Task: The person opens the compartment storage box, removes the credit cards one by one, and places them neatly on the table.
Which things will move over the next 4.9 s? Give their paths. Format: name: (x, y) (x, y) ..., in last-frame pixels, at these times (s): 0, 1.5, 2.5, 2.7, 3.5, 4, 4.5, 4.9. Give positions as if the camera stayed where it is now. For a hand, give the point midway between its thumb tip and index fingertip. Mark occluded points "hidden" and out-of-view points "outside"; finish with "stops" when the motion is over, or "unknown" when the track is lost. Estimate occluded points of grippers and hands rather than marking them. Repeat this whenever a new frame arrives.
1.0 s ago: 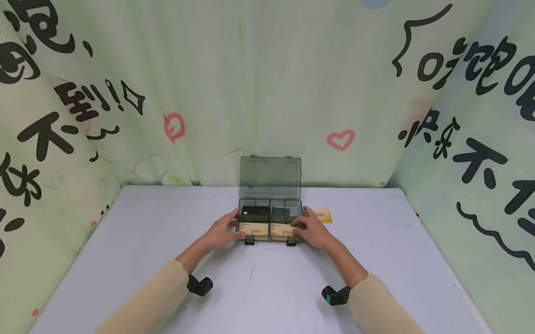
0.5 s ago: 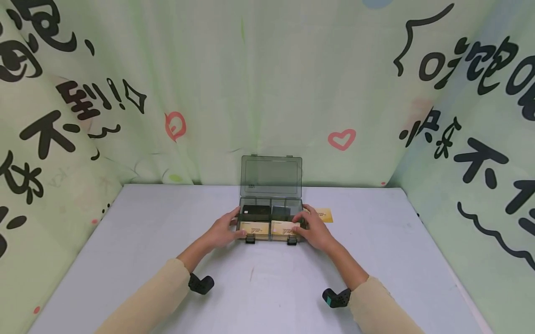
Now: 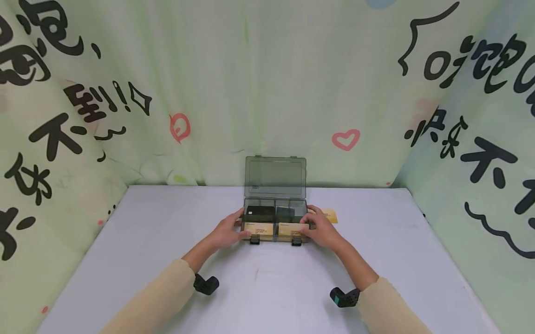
yellow credit card: (292, 229) (301, 213) (308, 215) (311, 216) (324, 219) (332, 222) (332, 229) (329, 231)
right hand: (306, 227) (316, 210) (326, 212) (328, 212) (340, 214) (347, 217) (348, 223) (344, 225)

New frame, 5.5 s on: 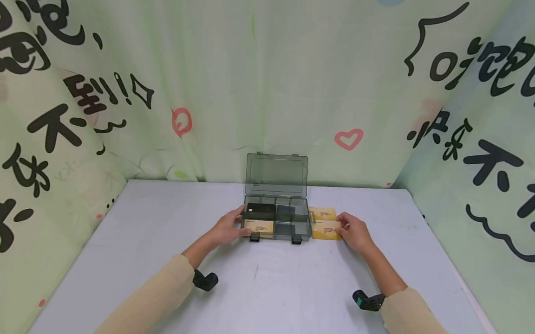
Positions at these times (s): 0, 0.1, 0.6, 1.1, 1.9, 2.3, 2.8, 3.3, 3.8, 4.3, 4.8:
right hand: (341, 224) (341, 224) (340, 225) (338, 225) (337, 227) (338, 228) (337, 223) (329, 218) (320, 216) (308, 215) (300, 216)

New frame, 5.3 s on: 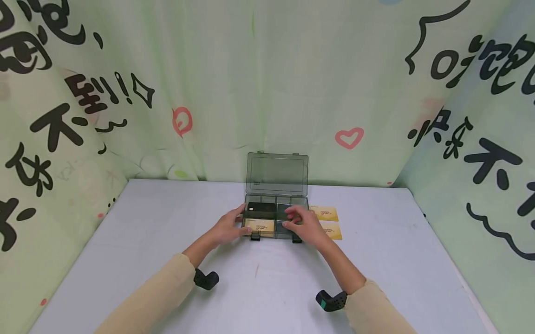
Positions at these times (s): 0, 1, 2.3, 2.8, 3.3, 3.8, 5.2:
right hand: (291, 217) (278, 220) (275, 221) (274, 222) (277, 219) (277, 222) (282, 214)

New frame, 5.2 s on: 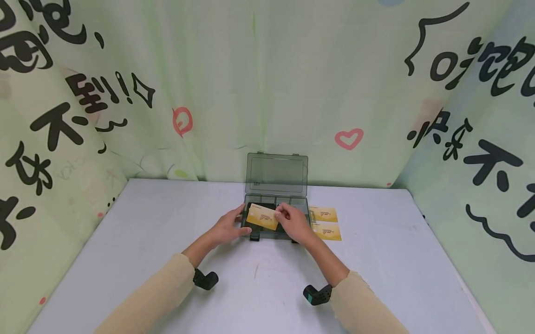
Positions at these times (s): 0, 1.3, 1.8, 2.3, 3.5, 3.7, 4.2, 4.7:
yellow credit card: (262, 216) (274, 209) (280, 208) (286, 206) (296, 207) (298, 206) (302, 205) (309, 204)
right hand: (282, 214) (292, 208) (297, 207) (302, 206) (314, 205) (315, 205) (321, 205) (329, 203)

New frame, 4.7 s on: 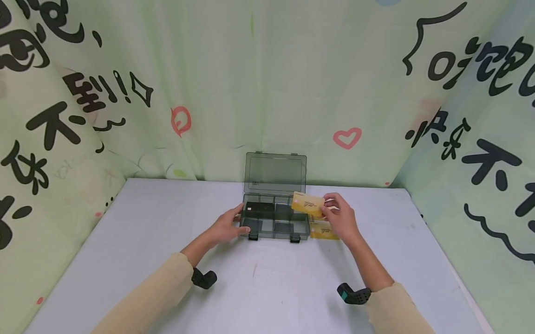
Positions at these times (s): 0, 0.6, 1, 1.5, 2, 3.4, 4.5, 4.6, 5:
yellow credit card: (308, 204) (315, 206) (321, 207) (327, 209) (332, 210) (345, 213) (354, 216) stops
right hand: (327, 202) (336, 203) (341, 202) (346, 204) (352, 205) (363, 209) (372, 210) stops

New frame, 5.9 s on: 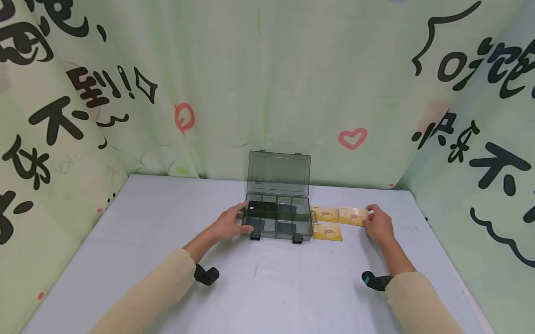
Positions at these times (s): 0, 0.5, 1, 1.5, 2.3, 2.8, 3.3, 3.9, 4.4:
right hand: (370, 214) (371, 216) (366, 214) (363, 216) (358, 210) (349, 207) (335, 205) (324, 204) (315, 203)

